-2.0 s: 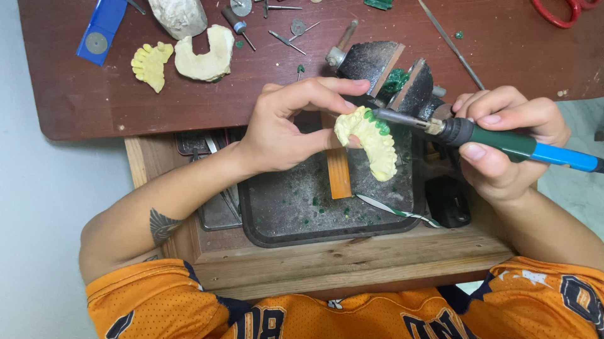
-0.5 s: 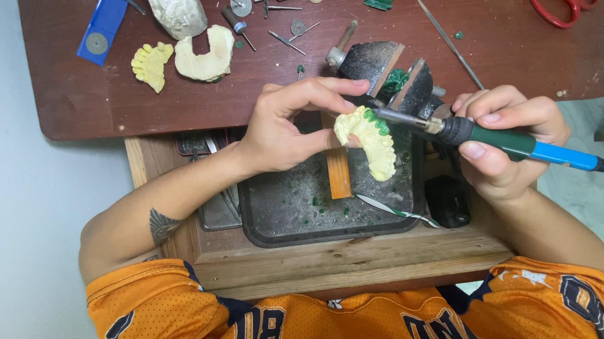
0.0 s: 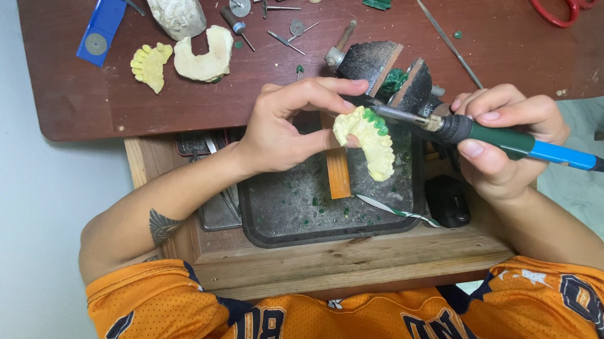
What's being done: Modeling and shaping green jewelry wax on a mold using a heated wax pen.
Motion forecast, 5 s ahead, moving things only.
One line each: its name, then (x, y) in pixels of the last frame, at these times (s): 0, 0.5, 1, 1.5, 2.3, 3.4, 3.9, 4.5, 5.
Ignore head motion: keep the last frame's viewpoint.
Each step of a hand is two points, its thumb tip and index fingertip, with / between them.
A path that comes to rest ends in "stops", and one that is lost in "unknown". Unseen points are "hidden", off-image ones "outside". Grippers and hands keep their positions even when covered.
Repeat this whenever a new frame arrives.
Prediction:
green and blue heated wax pen: (488, 137) (488, 138) (500, 128) (511, 114) (509, 114) (493, 137) stops
left hand: (350, 143)/(347, 113) (350, 143)/(347, 114) (351, 140)/(352, 109) (348, 134)/(351, 101) (349, 133)/(356, 102) (347, 136)/(352, 107) stops
right hand: (466, 142)/(496, 123) (464, 143)/(496, 123) (493, 135)/(518, 111) (520, 119)/(535, 100) (518, 119)/(535, 100) (474, 144)/(503, 122) (472, 144)/(503, 121) (474, 142)/(504, 120) (470, 145)/(498, 124)

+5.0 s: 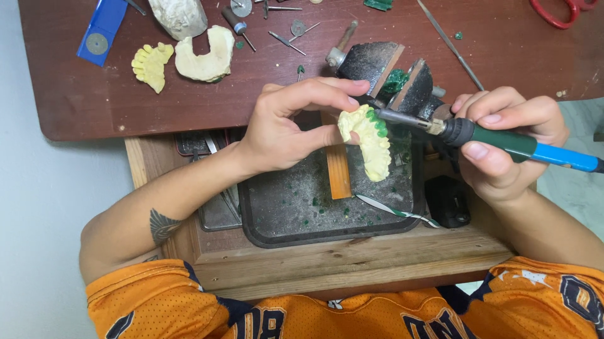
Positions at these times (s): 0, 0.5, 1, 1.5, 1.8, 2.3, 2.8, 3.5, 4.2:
green and blue heated wax pen: (490, 137) (492, 136) (491, 133) (491, 133) (501, 128) (510, 116) (507, 116) (508, 118) (495, 132)
right hand: (470, 145)/(498, 124) (473, 145)/(502, 123) (473, 142)/(502, 120) (471, 141)/(502, 119) (488, 134)/(516, 112) (516, 120)/(533, 101) (511, 119)/(529, 103) (514, 122)/(532, 105) (479, 140)/(506, 118)

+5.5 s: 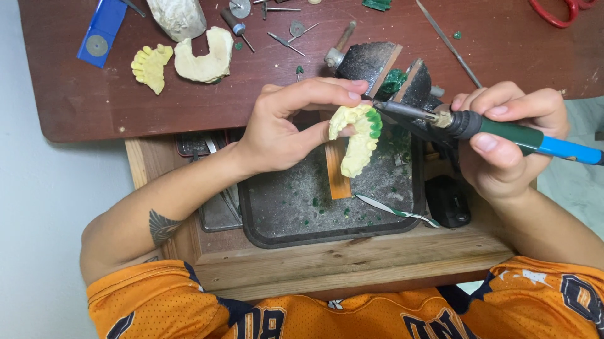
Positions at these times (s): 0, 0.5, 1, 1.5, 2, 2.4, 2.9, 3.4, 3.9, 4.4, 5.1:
green and blue heated wax pen: (494, 129) (510, 116) (508, 110) (508, 111) (511, 115) (498, 127) (496, 127) (496, 127) (496, 127) (498, 128) (512, 114)
left hand: (349, 133)/(356, 102) (347, 134)/(353, 99) (348, 129)/(353, 94) (349, 132)/(353, 98) (348, 131)/(353, 96) (347, 123)/(355, 90) (348, 124)/(355, 90) (346, 125)/(355, 90) (347, 126)/(355, 91) (347, 126)/(356, 91) (349, 134)/(355, 101)
right hand: (478, 138)/(506, 115) (517, 122)/(534, 103) (515, 114)/(532, 95) (515, 114)/(533, 98) (517, 116)/(533, 100) (487, 134)/(512, 112) (483, 131)/(503, 112) (484, 133)/(503, 112) (485, 131)/(505, 111) (488, 133)/(511, 112) (519, 116)/(534, 97)

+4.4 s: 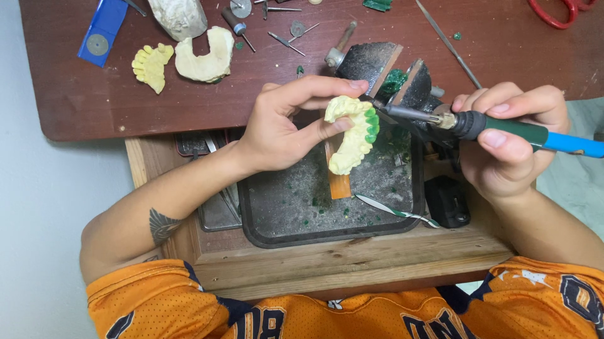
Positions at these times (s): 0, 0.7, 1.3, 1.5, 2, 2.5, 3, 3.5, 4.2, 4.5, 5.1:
green and blue heated wax pen: (497, 128) (510, 114) (509, 113) (508, 112) (508, 112) (499, 131) stops
right hand: (487, 133)/(510, 113) (518, 116)/(532, 98) (517, 112)/(531, 96) (518, 112)/(532, 96) (516, 113)/(532, 97) (486, 138)/(511, 116) stops

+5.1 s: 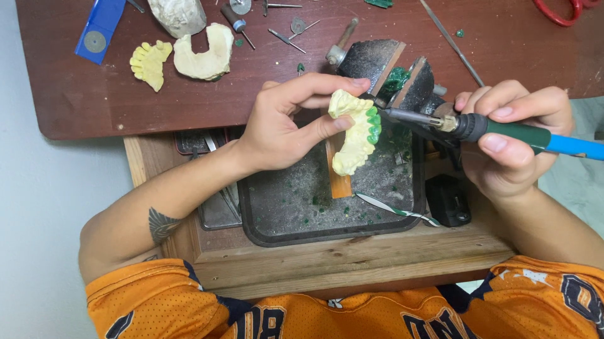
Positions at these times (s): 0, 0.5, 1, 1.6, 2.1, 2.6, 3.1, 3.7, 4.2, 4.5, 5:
green and blue heated wax pen: (498, 131) (501, 130) (508, 123) (512, 114) (511, 114) (511, 114) (509, 114) (497, 132) stops
right hand: (486, 138)/(512, 117) (487, 136)/(513, 116) (502, 131)/(522, 108) (519, 116)/(535, 99) (520, 117)/(533, 101) (519, 117)/(533, 102) (516, 116)/(532, 101) (484, 139)/(509, 118) (480, 140)/(503, 120) stops

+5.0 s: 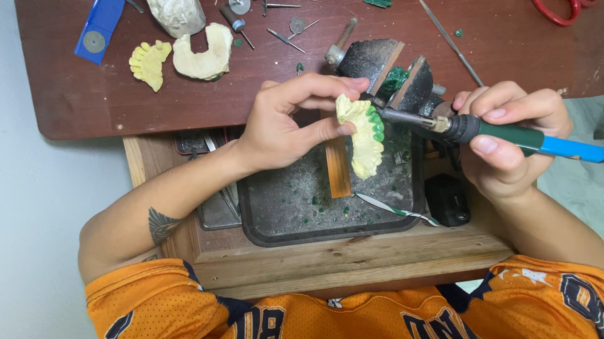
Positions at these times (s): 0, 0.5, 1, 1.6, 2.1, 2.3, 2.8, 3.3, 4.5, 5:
green and blue heated wax pen: (493, 132) (492, 130) (493, 130) (492, 131) (493, 130) (493, 131) (494, 132) (509, 122) (509, 112) (496, 132)
right hand: (478, 141)/(502, 120) (479, 138)/(503, 117) (477, 138)/(502, 117) (478, 139)/(502, 118) (479, 138)/(503, 117) (477, 139)/(501, 118) (478, 139)/(504, 118) (508, 126)/(526, 105) (517, 113)/(532, 100) (480, 139)/(507, 117)

